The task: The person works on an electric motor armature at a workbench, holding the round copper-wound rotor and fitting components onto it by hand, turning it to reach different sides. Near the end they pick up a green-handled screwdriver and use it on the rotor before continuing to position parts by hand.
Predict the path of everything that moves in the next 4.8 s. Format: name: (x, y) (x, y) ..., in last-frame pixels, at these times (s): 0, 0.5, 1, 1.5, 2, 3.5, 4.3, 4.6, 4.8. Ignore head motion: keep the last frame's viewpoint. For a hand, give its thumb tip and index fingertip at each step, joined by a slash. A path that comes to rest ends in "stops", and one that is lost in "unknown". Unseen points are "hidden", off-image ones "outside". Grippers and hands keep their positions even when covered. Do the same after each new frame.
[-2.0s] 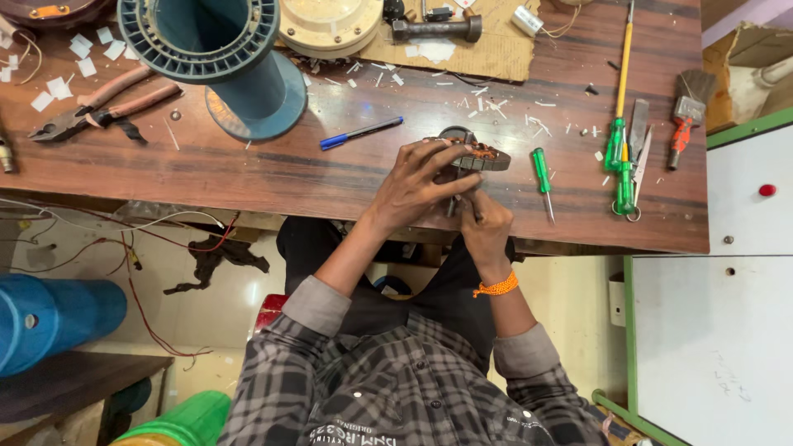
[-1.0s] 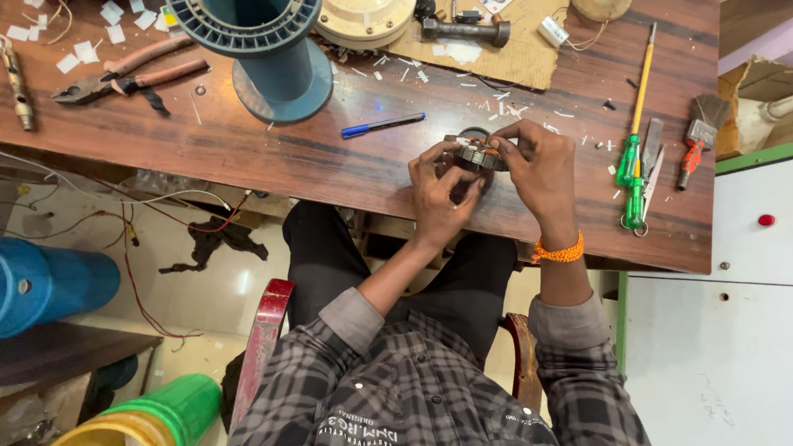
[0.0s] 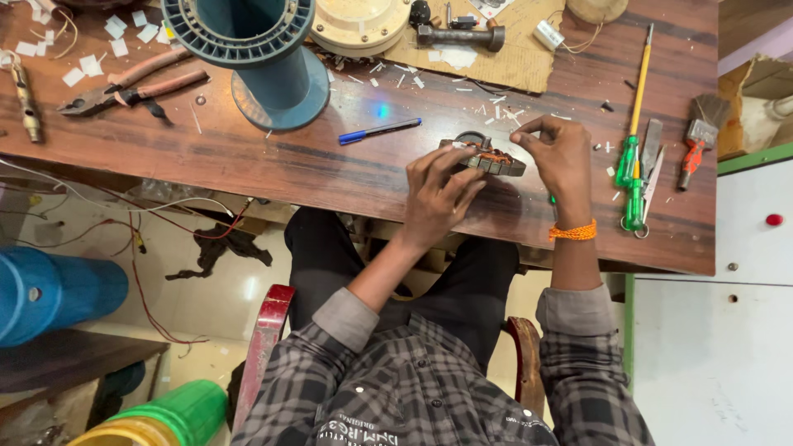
left hand: (486, 185)/(480, 170) (484, 182)/(495, 120) (483, 177)/(512, 144) (465, 206)/(483, 181) (476, 190)/(467, 182) (480, 179)/(490, 117) (495, 188)/(519, 143) (466, 224)/(494, 182) (460, 204)/(482, 189)
right hand: (516, 138)/(523, 132) (511, 175)/(515, 172) (489, 190)/(497, 186) (473, 213)/(476, 215) (498, 207)/(503, 204) (507, 127)/(514, 121) (485, 203)/(489, 200) (474, 214)/(476, 211) (472, 224)/(475, 221)

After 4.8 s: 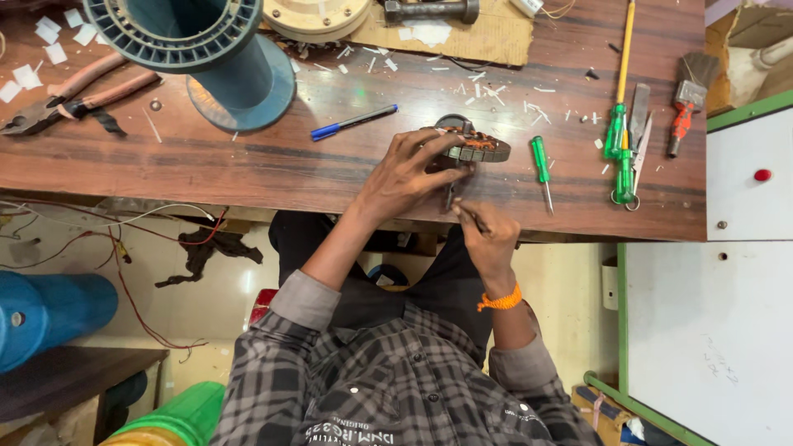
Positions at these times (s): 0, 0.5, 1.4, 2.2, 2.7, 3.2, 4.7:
left hand: (445, 188)/(466, 171) (458, 173)/(446, 167) (472, 168)/(484, 112) (468, 169)/(475, 132) (465, 168)/(476, 130) (445, 181)/(469, 163) (460, 160)/(445, 133)
right hand: (459, 207)/(462, 203) (480, 162)/(489, 159) (527, 144)/(530, 139) (497, 174)/(501, 170) (481, 184)/(473, 168) (474, 181)/(473, 169) (473, 106)/(478, 100)

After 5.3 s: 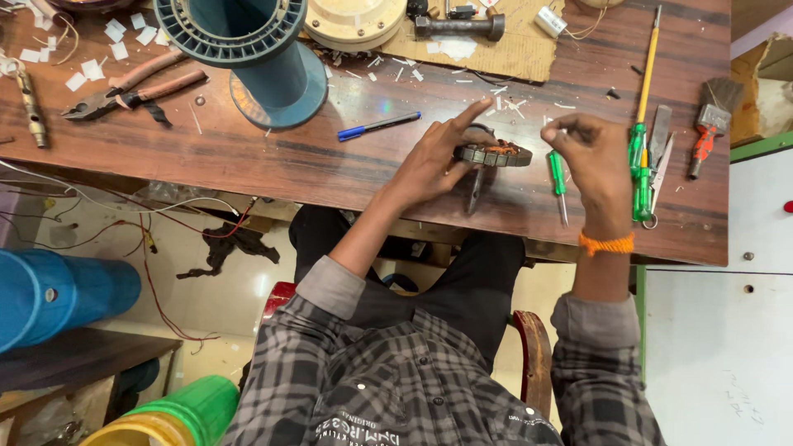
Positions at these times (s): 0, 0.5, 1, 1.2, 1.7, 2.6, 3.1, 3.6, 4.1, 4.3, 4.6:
left hand: (471, 169)/(482, 100) (469, 169)/(498, 140) (463, 166)/(498, 129) (453, 178)/(494, 171) (477, 184)/(475, 169) (477, 172)/(467, 172) (489, 178)/(496, 122) (488, 179)/(494, 128) (490, 180)/(500, 140) (471, 180)/(497, 167) (463, 189)/(480, 177)
right hand: (541, 133)/(545, 129) (498, 186)/(501, 182) (472, 186)/(475, 183) (485, 194)/(486, 190) (478, 215)/(482, 202) (504, 130)/(506, 125) (541, 153)/(541, 151) (507, 183)/(511, 176) (504, 187)/(505, 184) (491, 194)/(493, 194) (483, 193)/(482, 192)

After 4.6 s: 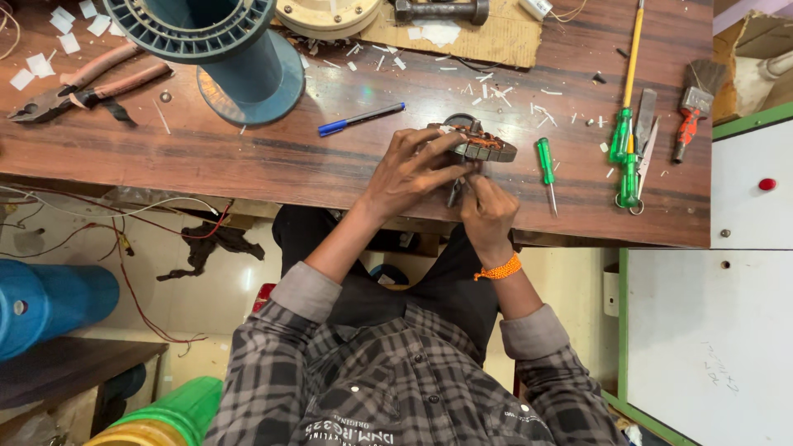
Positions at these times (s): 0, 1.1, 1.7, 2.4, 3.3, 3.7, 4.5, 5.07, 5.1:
copper-wound motor armature with shaft: (478, 147) (480, 141) (480, 148) (479, 147) (463, 140) (475, 144) (482, 152) stops
left hand: (449, 179)/(466, 166) (466, 157)/(458, 150) (473, 163)/(485, 108) (462, 201)/(479, 174) (458, 162)/(450, 160) (467, 175)/(460, 175) (473, 170)/(485, 113) (457, 187)/(481, 170) (457, 191)/(477, 172)
right hand: (469, 182)/(468, 181) (497, 107)/(500, 99) (524, 149)/(525, 145) (476, 184)/(476, 181) (481, 131)/(487, 125) (486, 135)/(486, 132) (524, 149)/(524, 146) (476, 190)/(476, 189) (473, 193)/(474, 191)

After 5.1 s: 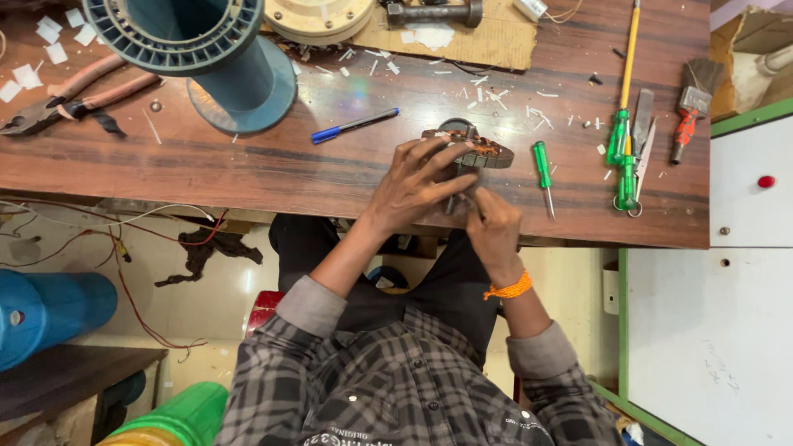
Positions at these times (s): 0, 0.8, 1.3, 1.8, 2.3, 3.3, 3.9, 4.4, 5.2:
left hand: (454, 194)/(473, 175) (461, 171)/(454, 167) (476, 175)/(477, 157) (467, 172)/(493, 131) (459, 189)/(468, 171) (461, 160)/(458, 164) (476, 169)/(489, 110) (462, 175)/(486, 156) (450, 174)/(444, 165)
right hand: (470, 195)/(471, 193) (478, 131)/(487, 125) (506, 128)/(511, 124) (498, 182)/(502, 176) (458, 202)/(461, 200) (482, 122)/(486, 117) (515, 141)/(518, 143) (479, 179)/(483, 176) (475, 199)/(481, 193)

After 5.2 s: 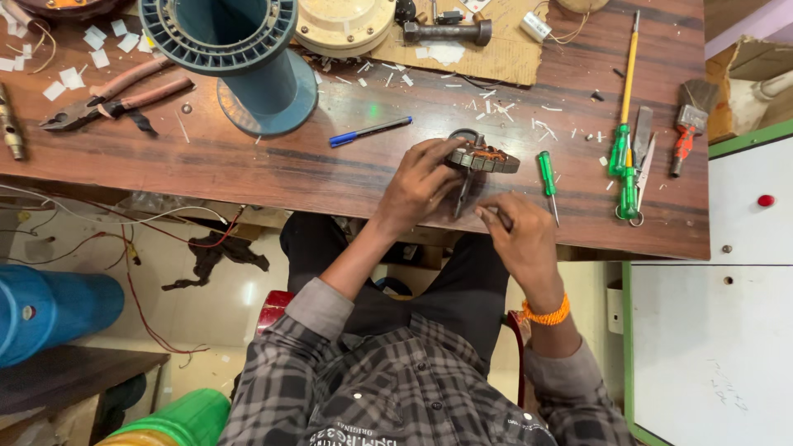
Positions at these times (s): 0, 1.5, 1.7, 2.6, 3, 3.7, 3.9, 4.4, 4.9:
left hand: (458, 185)/(452, 175) (474, 182)/(482, 132) (473, 182)/(476, 123) (463, 190)/(460, 179) (465, 176)/(454, 173) (480, 181)/(493, 139) (479, 182)/(484, 133) (466, 205)/(480, 180) (458, 186)/(459, 175)
right hand: (482, 208)/(488, 202) (538, 146)/(537, 141) (523, 178)/(523, 173) (477, 211)/(478, 202) (484, 148)/(489, 144) (530, 150)/(531, 148) (517, 184)/(518, 177) (481, 199)/(479, 197) (490, 217)/(491, 213)

